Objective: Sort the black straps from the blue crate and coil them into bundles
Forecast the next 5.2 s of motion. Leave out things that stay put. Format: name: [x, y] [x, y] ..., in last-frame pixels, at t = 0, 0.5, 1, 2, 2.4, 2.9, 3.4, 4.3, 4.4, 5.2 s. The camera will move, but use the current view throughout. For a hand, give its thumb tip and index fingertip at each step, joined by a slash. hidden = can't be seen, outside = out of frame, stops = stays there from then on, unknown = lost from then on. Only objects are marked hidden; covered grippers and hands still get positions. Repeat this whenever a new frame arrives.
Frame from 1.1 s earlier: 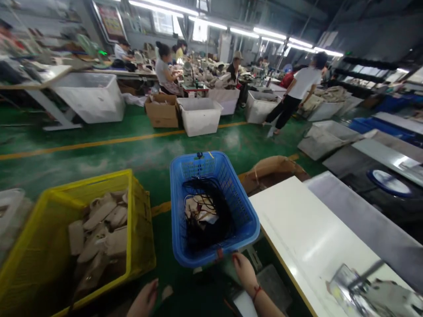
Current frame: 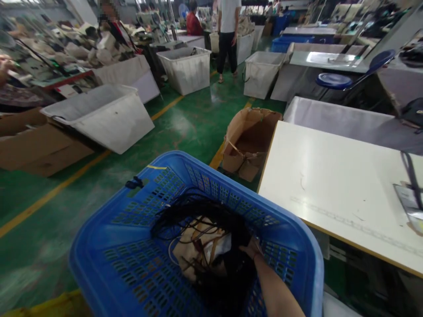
bundle of black straps: [231, 240] [229, 239] [225, 257] hidden hidden hidden hidden hidden hidden hidden

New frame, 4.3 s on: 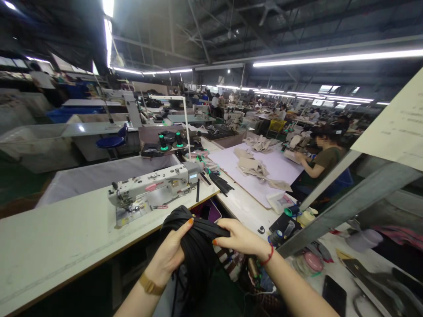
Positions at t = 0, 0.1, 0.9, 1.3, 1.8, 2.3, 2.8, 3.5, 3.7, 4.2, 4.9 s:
bundle of black straps: [194, 242] [207, 238] [235, 239] [217, 237] [207, 229] [203, 230] stops
left hand: [194, 223]/[198, 220] [207, 219]/[210, 216] [232, 220]/[233, 217] [218, 215]/[221, 216] [207, 209]/[210, 208] [206, 215]/[209, 212] [202, 220]/[205, 217] [203, 219]/[205, 216] [203, 220]/[205, 216] [204, 224]/[206, 218] [204, 227]/[204, 218]
right hand: [216, 242]/[218, 239] [230, 233]/[228, 231] [250, 244]/[253, 237] [231, 242]/[228, 234] [222, 230]/[223, 226] [215, 234]/[215, 228] [214, 233]/[210, 231] [208, 243]/[210, 238] [212, 240]/[214, 237] [213, 236]/[210, 230] [208, 234]/[210, 233]

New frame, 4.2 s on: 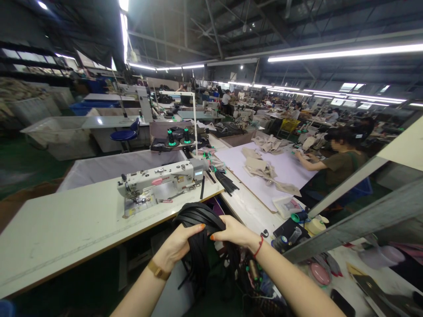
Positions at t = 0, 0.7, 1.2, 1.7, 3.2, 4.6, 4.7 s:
left hand: [204, 226]/[207, 220] [204, 229]/[205, 220] [205, 231]/[207, 222] [204, 226]/[204, 217] [203, 234]/[204, 230] [196, 234]/[198, 232] [196, 234]/[198, 232]
right hand: [213, 239]/[211, 233] [208, 237]/[210, 235] [211, 237]/[210, 233] [203, 244]/[203, 230] [211, 239]/[207, 227] [207, 240]/[204, 226] [207, 240]/[205, 225]

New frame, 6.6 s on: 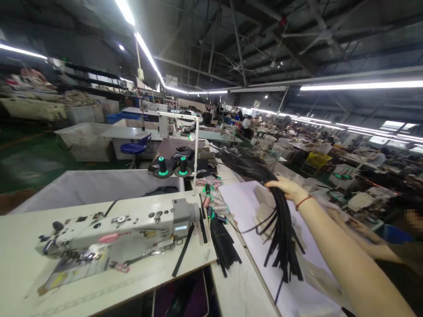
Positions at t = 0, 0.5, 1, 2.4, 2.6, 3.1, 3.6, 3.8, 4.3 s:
bundle of long black straps: [274, 194] [238, 257] stops

